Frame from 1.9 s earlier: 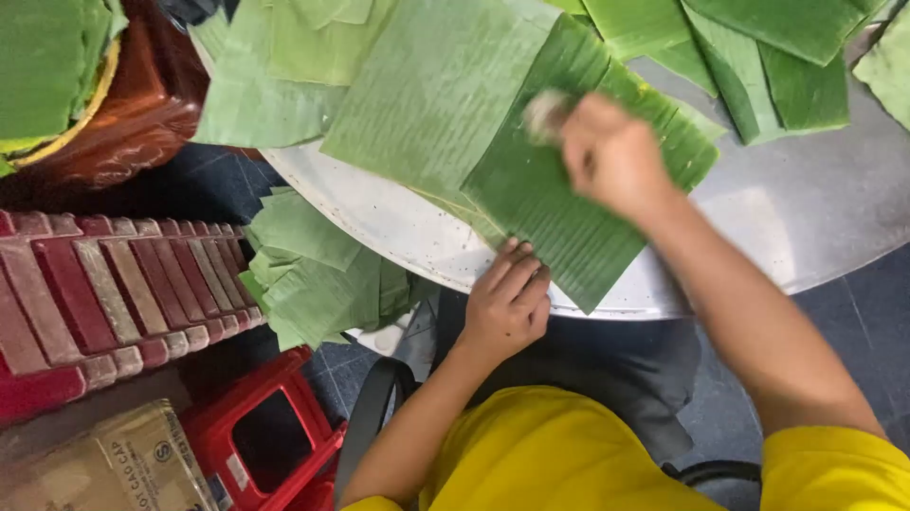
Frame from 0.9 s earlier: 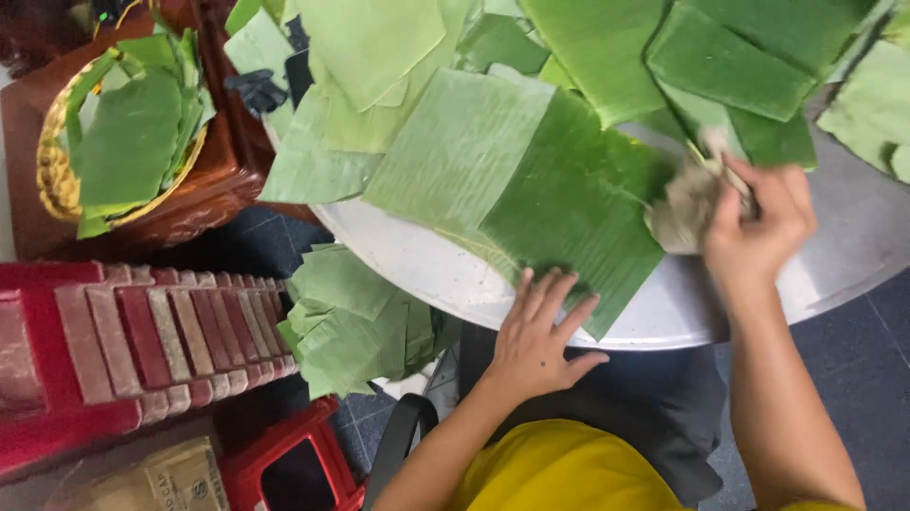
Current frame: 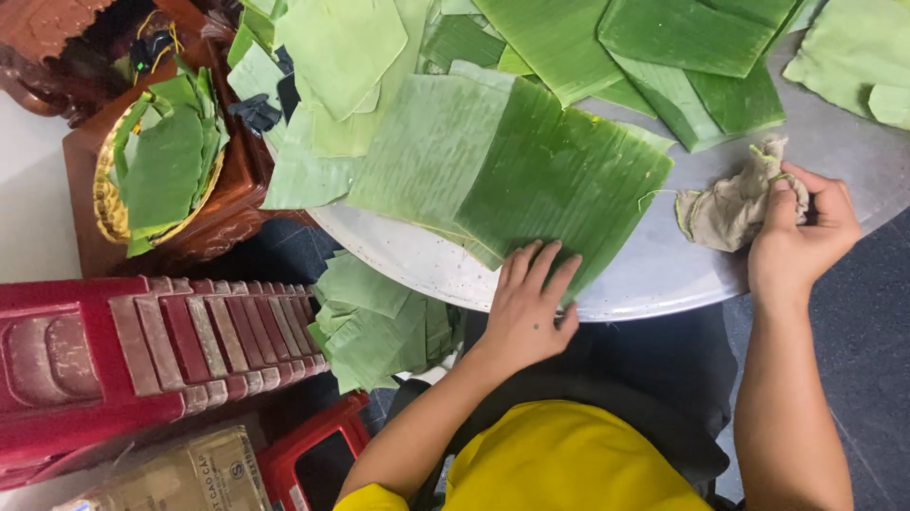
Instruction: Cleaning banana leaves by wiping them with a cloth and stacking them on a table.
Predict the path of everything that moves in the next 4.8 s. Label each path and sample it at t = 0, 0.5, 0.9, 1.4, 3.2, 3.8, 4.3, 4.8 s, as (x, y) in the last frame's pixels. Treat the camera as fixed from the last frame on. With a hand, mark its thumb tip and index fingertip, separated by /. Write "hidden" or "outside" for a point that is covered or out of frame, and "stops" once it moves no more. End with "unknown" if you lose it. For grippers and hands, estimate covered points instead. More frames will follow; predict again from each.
grey-beige wiping cloth: (734, 203) (756, 199) (510, 265) (505, 256) (707, 243) (677, 233) (714, 228) (598, 193)
small squarish banana leaf: (562, 187) (510, 151) (538, 187) (534, 188) (296, 320) (366, 314) (368, 321) (368, 321)
large rectangular banana leaf: (424, 153) (424, 153) (424, 153) (424, 153) (424, 153) (424, 153) (500, 174) (516, 174)
left hand: (573, 303)/(577, 258) (427, 221)/(399, 207) (536, 292)/(538, 288) (529, 283)/(533, 280) (220, 365)/(224, 366) (361, 316)/(361, 309) (601, 311)/(596, 279) (565, 317)/(573, 301)
right hand: (787, 185)/(784, 167) (811, 190)/(813, 167) (533, 272)/(515, 268) (524, 263)/(515, 266) (735, 226)/(724, 228) (696, 231)/(690, 205) (727, 216)/(728, 195) (607, 222)/(622, 225)

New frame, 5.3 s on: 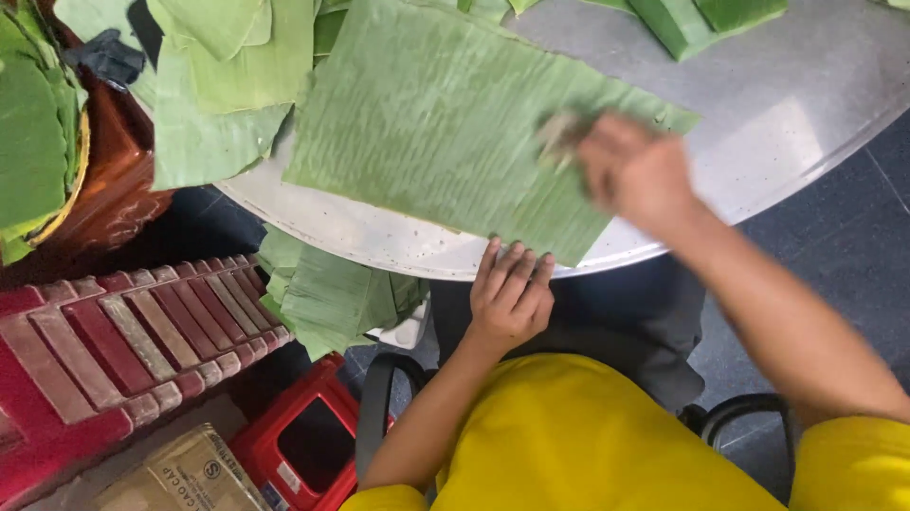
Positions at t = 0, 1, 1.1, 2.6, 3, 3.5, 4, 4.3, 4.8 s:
grey-beige wiping cloth: (562, 138) (637, 247) (670, 224) (615, 67) (617, 114) (452, 192) (565, 243) (478, 200) (463, 220)
large rectangular banana leaf: (476, 128) (482, 148) (497, 145) (517, 142) (521, 140) (549, 152) (537, 160) (559, 154) (573, 162)
left hand: (543, 281)/(554, 263) (477, 243)/(475, 224) (502, 251)/(499, 225) (515, 261)/(530, 237) (525, 266)/(537, 241) (444, 224)/(414, 169) (457, 227)/(460, 195) (495, 259)/(510, 244) (507, 287)/(519, 263)
right hand: (580, 179)/(585, 168) (671, 243)/(628, 249) (694, 199)/(676, 199) (624, 99)/(637, 105) (620, 159)/(612, 149) (482, 205)/(473, 204) (587, 252)/(569, 241) (498, 228)/(493, 224) (506, 212)/(476, 223)

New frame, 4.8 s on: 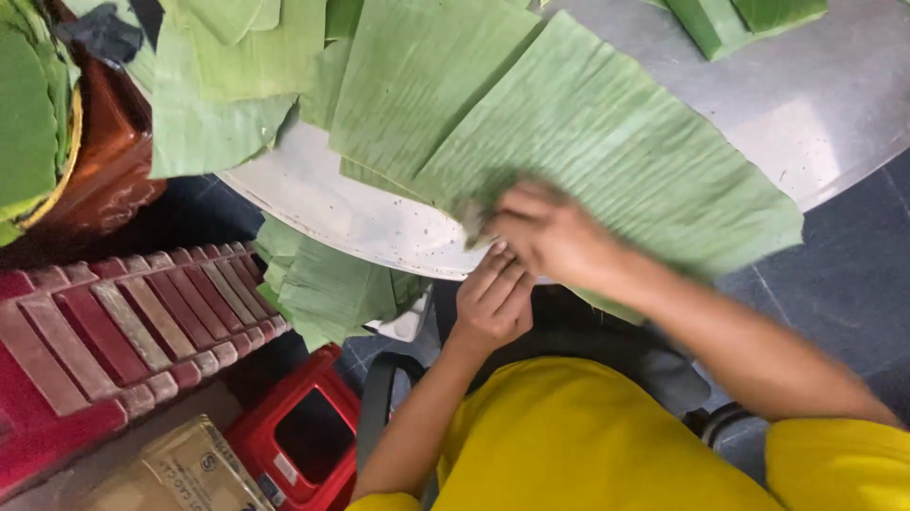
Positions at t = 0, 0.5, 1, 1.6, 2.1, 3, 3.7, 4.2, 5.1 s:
grey-beige wiping cloth: (481, 221) (503, 214) (471, 196) (488, 69) (478, 106) (846, 55) (582, 180) (577, 209) (488, 207)
large rectangular banana leaf: (604, 168) (604, 168) (605, 161) (601, 173) (618, 179) (607, 191) (533, 117) stops
left hand: (524, 292)/(536, 267) (526, 287)/(538, 268) (494, 255)/(510, 248) (492, 257)/(513, 242) (493, 256)/(511, 245) (442, 149)/(436, 113) (539, 287)/(550, 270) stops
right hand: (525, 214)/(494, 225) (553, 209)/(523, 218) (498, 193)/(498, 194) (531, 100)/(509, 97) (526, 112)/(500, 118) outside (594, 209)/(573, 195) (600, 244)/(586, 224) (526, 197)/(504, 188)

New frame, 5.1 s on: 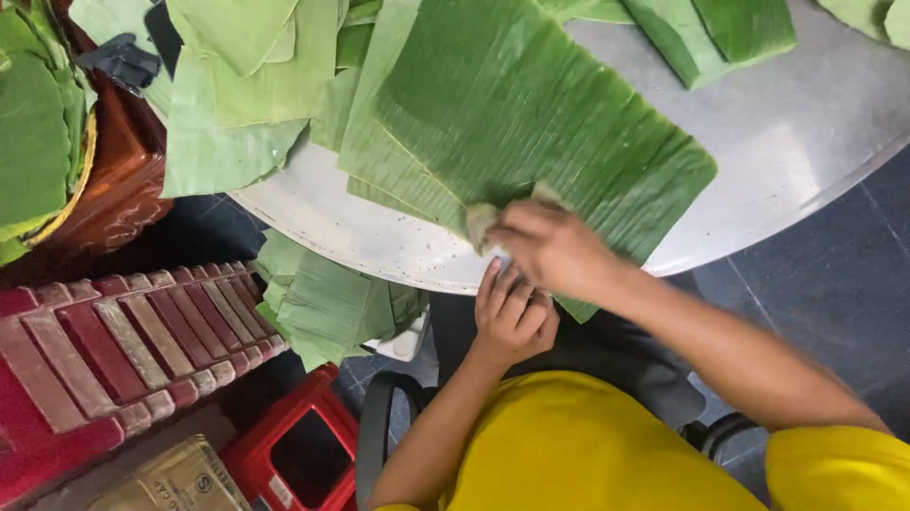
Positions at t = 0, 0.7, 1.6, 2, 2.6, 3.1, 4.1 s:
grey-beige wiping cloth: (491, 223) (605, 272) (678, 73) (644, 72) (569, 87) (504, 120) (652, 50)
large rectangular banana leaf: (537, 142) (557, 153) (569, 171) (570, 177) (575, 194) (598, 188) (580, 189)
left hand: (544, 295)/(547, 287) (478, 233)/(481, 186) (539, 305)/(552, 278) (538, 299)/(552, 278) (509, 267)/(521, 248) (494, 249)/(506, 236) (493, 213)/(449, 174)
right hand: (527, 213)/(506, 205) (603, 319)/(574, 315) (688, 136)/(649, 102) (662, 118)/(628, 86) (576, 120)/(554, 109) (490, 161)/(483, 163) (700, 51)/(686, 14)

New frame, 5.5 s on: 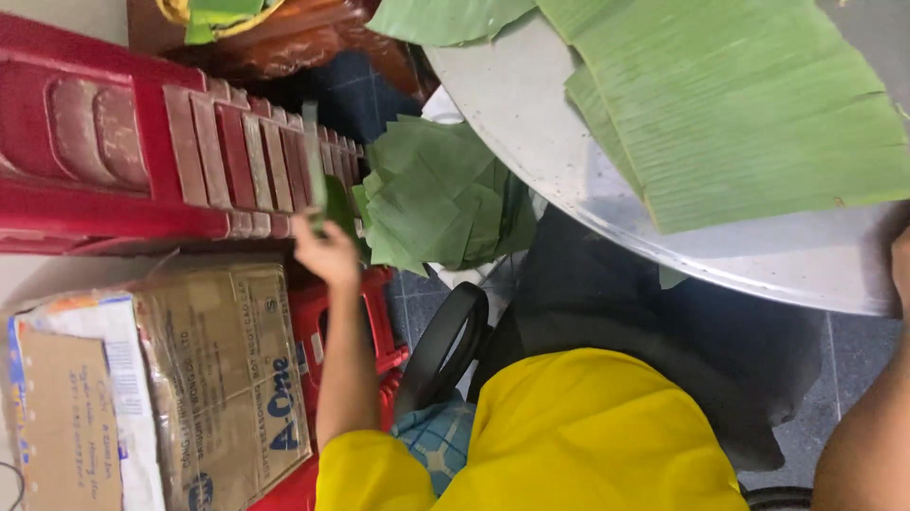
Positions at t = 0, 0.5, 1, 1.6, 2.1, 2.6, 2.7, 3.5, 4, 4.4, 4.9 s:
grey-beige wiping cloth: hidden hidden outside outside (758, 215) (798, 219) outside (769, 125) (864, 187) (746, 203) (756, 160)
large rectangular banana leaf: (330, 192) (393, 236) (409, 238) stops
long curved banana leaf: (739, 114) (739, 114) (720, 116) (704, 117) (688, 130) (686, 135) (691, 128) (697, 135) (747, 171) (756, 183) (751, 181)
left hand: (323, 221)/(317, 210) (426, 221)/(427, 207) (678, 272)/(686, 236) (745, 259)/(735, 258) (719, 292)/(734, 278) (711, 287)/(734, 273) (714, 285)/(737, 272) (713, 282)/(738, 273) (700, 249)/(714, 228) (713, 254)/(717, 233) (696, 249)/(720, 229)

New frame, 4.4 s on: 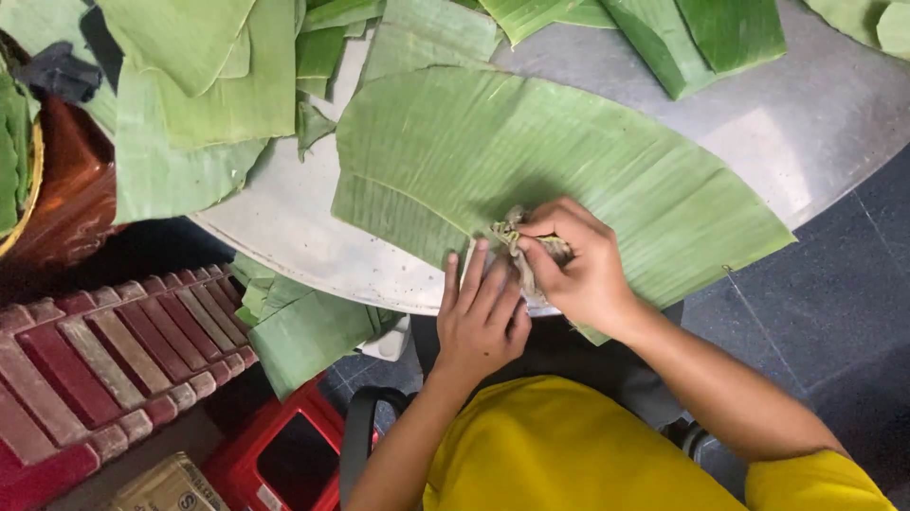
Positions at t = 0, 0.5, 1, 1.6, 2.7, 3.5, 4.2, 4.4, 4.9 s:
grey-beige wiping cloth: (528, 246) (522, 196) (460, 223) (558, 199) (414, 170) (490, 133) (820, 74) (826, 72) (817, 74)
long curved banana leaf: (555, 185) (551, 183) (561, 180) (625, 206) (630, 193) (605, 209) (640, 272) (555, 138) (502, 145)
left hand: (527, 299)/(523, 274) (514, 297)/(524, 269) (504, 297)/(508, 276) (513, 291)/(506, 252) (483, 265)/(500, 246) (488, 266)/(501, 252) (649, 345)/(649, 300) (440, 187)/(397, 125) (503, 318)/(524, 294)
right hand: (519, 237)/(519, 232) (547, 228)/(527, 227) (464, 240)/(459, 247) (566, 216)/(545, 213) (433, 182)/(421, 195) (506, 148)/(484, 158) (901, 35)/(900, 20) (894, 37)/(895, 24) (883, 39)/(878, 27)

